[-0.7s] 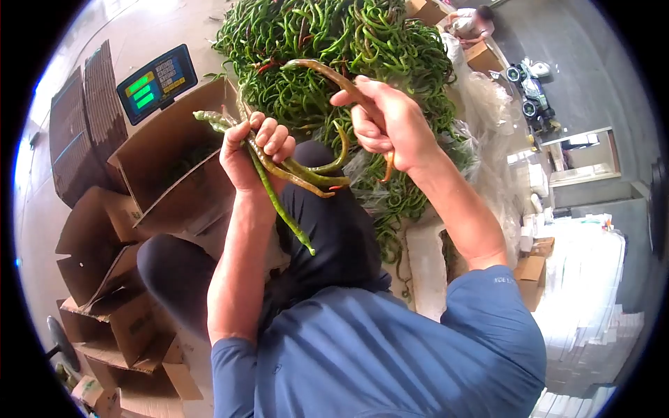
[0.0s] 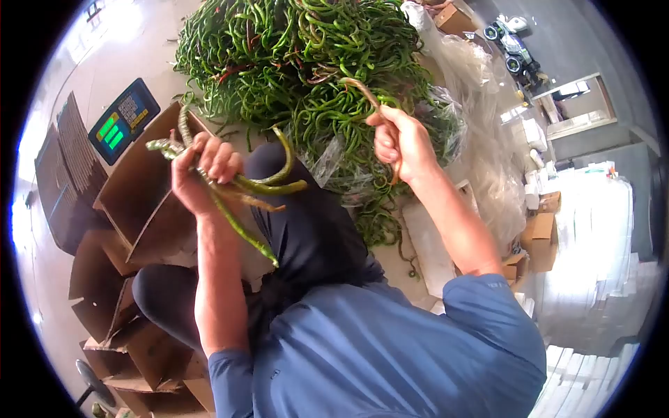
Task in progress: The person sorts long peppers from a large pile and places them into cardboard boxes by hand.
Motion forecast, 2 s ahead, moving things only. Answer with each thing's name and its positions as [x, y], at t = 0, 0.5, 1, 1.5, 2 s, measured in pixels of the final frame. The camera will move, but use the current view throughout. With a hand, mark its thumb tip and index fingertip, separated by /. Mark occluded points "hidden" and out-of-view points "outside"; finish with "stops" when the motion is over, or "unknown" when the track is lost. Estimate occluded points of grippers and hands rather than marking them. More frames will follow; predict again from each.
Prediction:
bunch of long green peppers: [217, 178] [55, 248] [35, 271] [91, 276] hidden
right hand: [386, 110]/[374, 124] [473, 213]/[478, 214] [348, 189]/[346, 183] [365, 208]/[361, 204] [347, 123]/[350, 114]

